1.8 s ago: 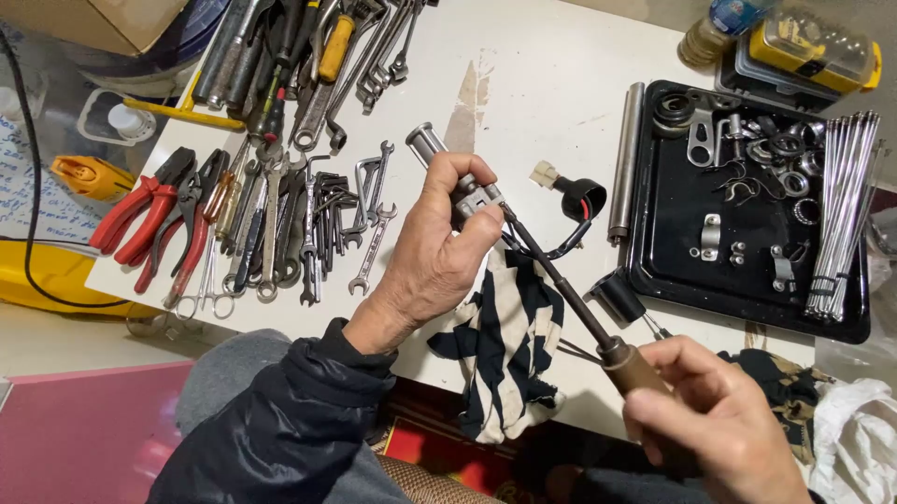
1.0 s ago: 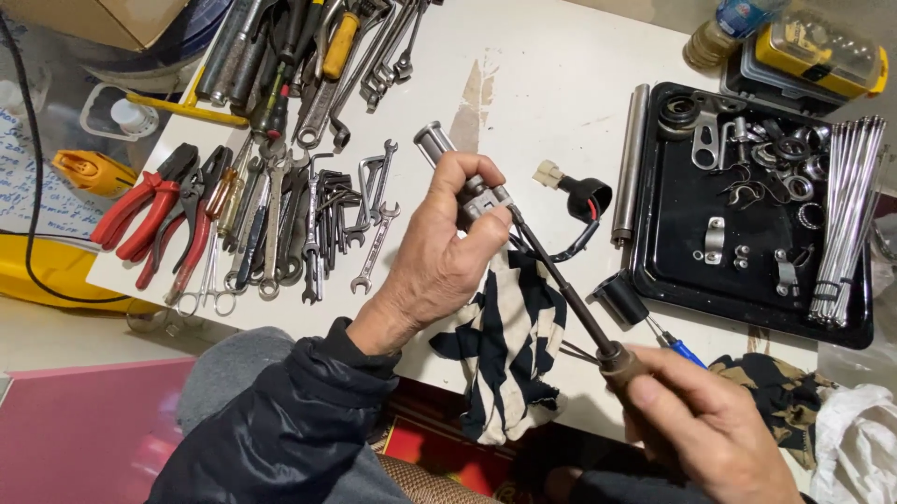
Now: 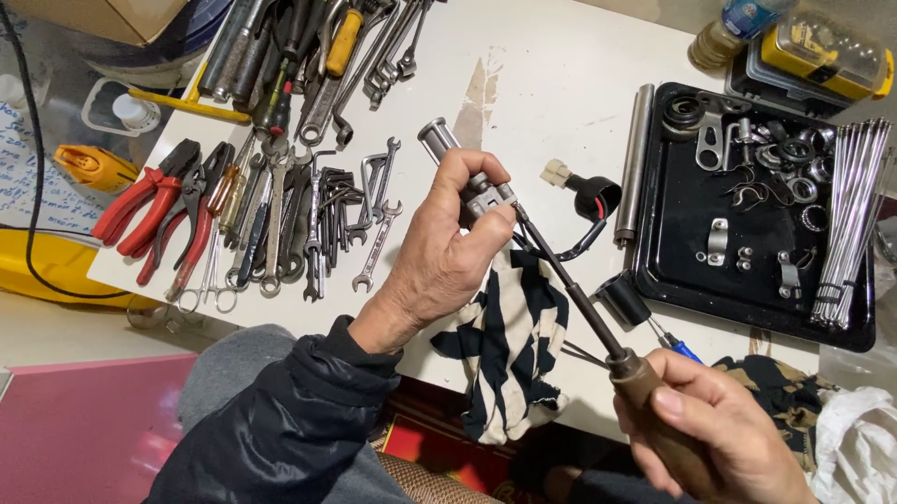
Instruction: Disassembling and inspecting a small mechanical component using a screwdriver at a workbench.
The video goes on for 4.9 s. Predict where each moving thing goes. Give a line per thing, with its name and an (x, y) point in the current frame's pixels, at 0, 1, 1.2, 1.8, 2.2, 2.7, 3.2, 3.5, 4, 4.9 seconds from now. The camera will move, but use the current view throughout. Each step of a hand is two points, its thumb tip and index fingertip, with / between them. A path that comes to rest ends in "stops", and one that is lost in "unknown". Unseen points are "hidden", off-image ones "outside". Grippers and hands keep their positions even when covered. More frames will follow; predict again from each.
round black plastic cap: (597, 197) (588, 195) (597, 201) (617, 191) (620, 201) (599, 201) (611, 207) (608, 202) (597, 200) (600, 210)
right hand: (661, 396)/(641, 407) (626, 385)/(618, 330) (649, 381)/(621, 395) (635, 389)/(624, 347) (642, 393)/(594, 389) (612, 384)/(625, 348) (644, 378)/(580, 387) (639, 383)/(598, 374) (612, 382)/(626, 337) (619, 393)/(593, 367)

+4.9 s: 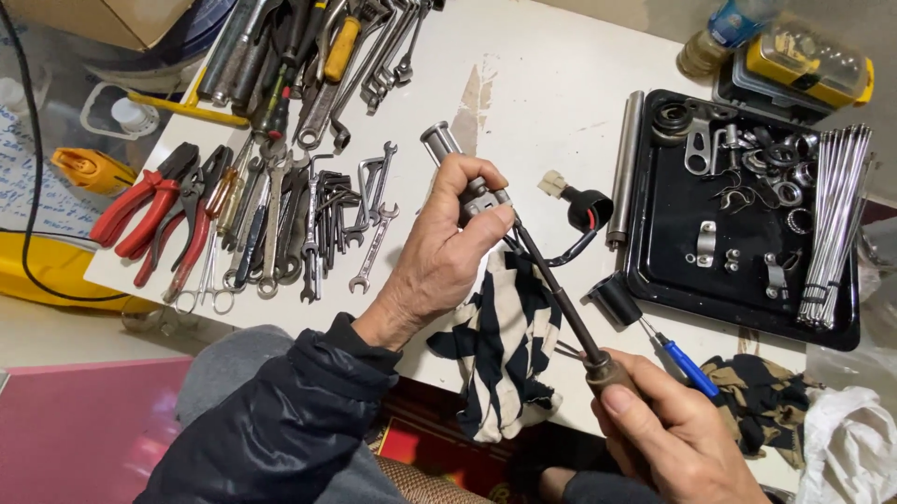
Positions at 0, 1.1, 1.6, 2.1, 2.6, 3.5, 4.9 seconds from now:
metal ignition switch with cable: (476, 193) (461, 204) (479, 216) (506, 246) (502, 235) (521, 233) (544, 239)
wooden-handled screwdriver: (596, 358) (560, 336) (539, 327) (572, 305) stops
round black plastic cap: (590, 210) (580, 158) (606, 193) (624, 271) (631, 273) (598, 285) (609, 285)
left hand: (503, 213)/(500, 189) (441, 149)/(471, 144) (459, 156)/(498, 165) (510, 194)/(538, 198) (515, 195)/(533, 193) (530, 205)/(540, 190) (546, 224)/(560, 199)
right hand: (611, 390)/(586, 365) (558, 367)/(563, 339) (543, 360)/(558, 311) (620, 302)/(629, 239) (626, 299)/(645, 244) (601, 325)/(619, 265) (618, 305)/(627, 287)

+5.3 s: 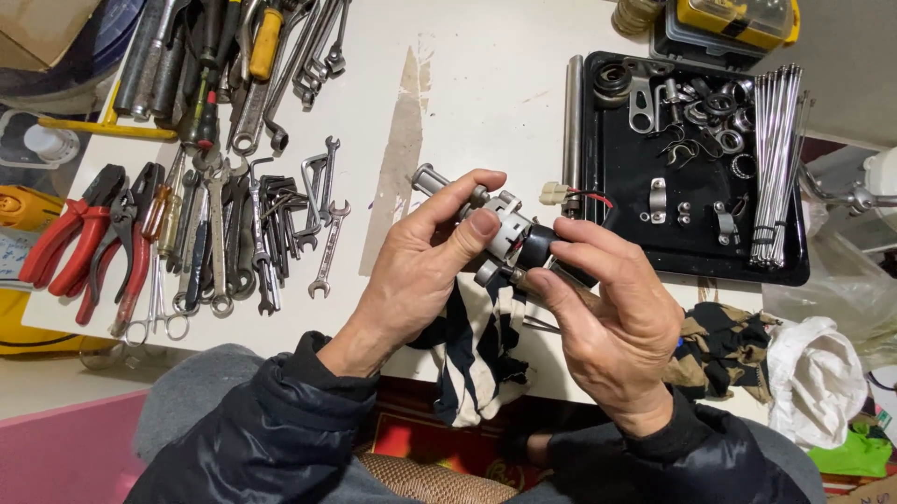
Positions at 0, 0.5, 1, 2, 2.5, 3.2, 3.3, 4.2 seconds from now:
left hand: (491, 214)/(505, 184) (490, 222)/(497, 176) (489, 220)/(499, 177) (493, 226)/(496, 181) (491, 220)/(498, 181) (497, 228)/(500, 183) (494, 229)/(498, 182) (508, 240)/(512, 191)
right hand: (536, 271)/(559, 247) (540, 266)/(550, 243) (534, 269)/(566, 214) (511, 280)/(545, 220) (512, 271)/(546, 223) (523, 266)/(544, 228) (522, 263)/(542, 226) (541, 262)/(548, 224)

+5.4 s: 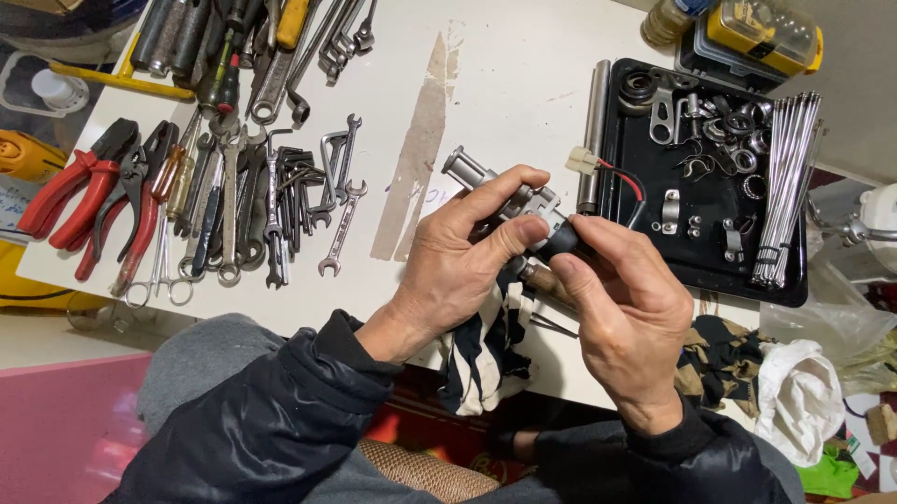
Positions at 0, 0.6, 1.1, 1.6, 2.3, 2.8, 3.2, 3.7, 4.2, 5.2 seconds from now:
metal ignition switch with cable: (527, 216) (522, 251) (521, 258) (527, 268) (532, 266) (532, 268) (531, 270) (526, 266) (520, 266) (474, 198)
round black plastic cap: (559, 239) (539, 226) (537, 228) (539, 237) (536, 233) (540, 236) (539, 238) (534, 234) (529, 236) (467, 167)
left hand: (542, 225)/(545, 180) (520, 190)/(550, 205) (527, 195)/(545, 236) (534, 207)/(558, 251) (523, 203)/(569, 276) (531, 207)/(553, 254) (532, 196)/(568, 219) (533, 200)/(540, 273) (528, 204)/(540, 254) (457, 145)/(490, 174)
right hand: (562, 259)/(579, 220) (557, 261)/(605, 231) (579, 245)/(570, 228) (568, 243)/(562, 219) (562, 239)/(552, 202) (570, 234)/(554, 209) (566, 231)/(550, 225) (569, 243)/(565, 219) (554, 259)/(551, 230) (550, 321)/(556, 321)

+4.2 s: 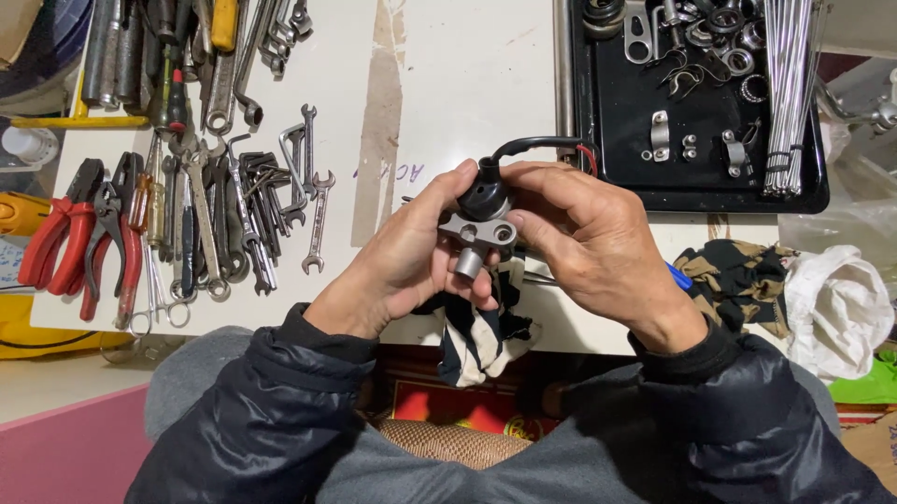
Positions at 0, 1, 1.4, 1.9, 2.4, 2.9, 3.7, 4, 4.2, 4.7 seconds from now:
metal ignition switch with cable: (478, 228) (415, 166) (428, 163) (433, 167) (434, 173) (466, 197) (472, 210) (475, 216) stops
small blue-handled screwdriver: (677, 276) (677, 276) (677, 276) (639, 239) (686, 244) hidden (602, 213) (576, 229) (568, 234) (553, 233)
round black plastic cap: (482, 195) (398, 135) (407, 133) (406, 135) (407, 136) (445, 161) (460, 176) (466, 185) (468, 190) (473, 190)
left hand: (472, 161)/(503, 211) (376, 112)/(429, 137) (387, 112)/(442, 144) (386, 120)/(448, 153) (386, 118)/(468, 145) (428, 143)/(493, 190) (449, 154)/(503, 176) (456, 161)/(510, 183) (455, 158)/(519, 196) (461, 160)/(504, 194)
right hand: (510, 214)/(501, 183) (537, 279)/(544, 278) (551, 276)/(556, 281) (629, 258)/(663, 251) (673, 270)/(668, 248) (600, 261)/(588, 223) (557, 252)/(545, 220) (544, 257)/(537, 223) (541, 260)/(534, 233) (532, 256)/(528, 228)

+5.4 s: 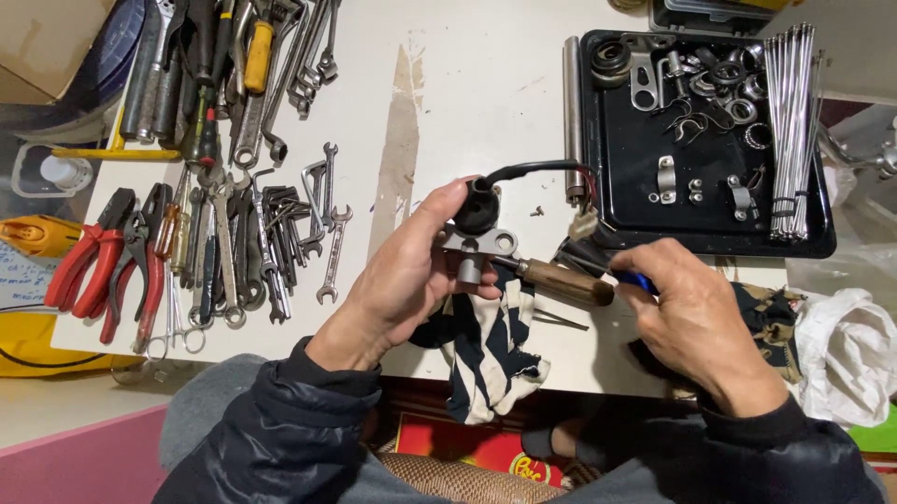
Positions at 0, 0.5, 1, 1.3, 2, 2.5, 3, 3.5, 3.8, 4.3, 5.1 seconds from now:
metal ignition switch with cable: (476, 234) (492, 226) (504, 223) (525, 233) (526, 232) (527, 236) (533, 240) (535, 245) (538, 238) (536, 240) (525, 244)
small blue-handled screwdriver: (624, 277) (625, 307) (696, 293) stops
round black plastic cap: (475, 210) (499, 222) (518, 240) (538, 258) (538, 264) (535, 264) (538, 262) (539, 261) (542, 251) (540, 253) (533, 267)
left hand: (458, 187)/(491, 199) (505, 238)/(486, 166) (530, 269)/(499, 167) (548, 290)/(525, 187) (541, 279)/(530, 194) (538, 274)/(529, 200) (532, 264)/(537, 202) (534, 267)/(528, 202) (544, 274)/(526, 201) (541, 270)/(528, 202) (527, 264)/(523, 205)
right hand: (625, 293)/(613, 265) (672, 319)/(645, 305) (598, 298)/(597, 287) (571, 282)/(569, 261) (570, 280)/(567, 257) (571, 275)/(564, 259) (573, 273)/(563, 258) (564, 280)/(563, 243) (572, 267)/(569, 235) (568, 276)/(567, 235) (559, 275)/(558, 247)

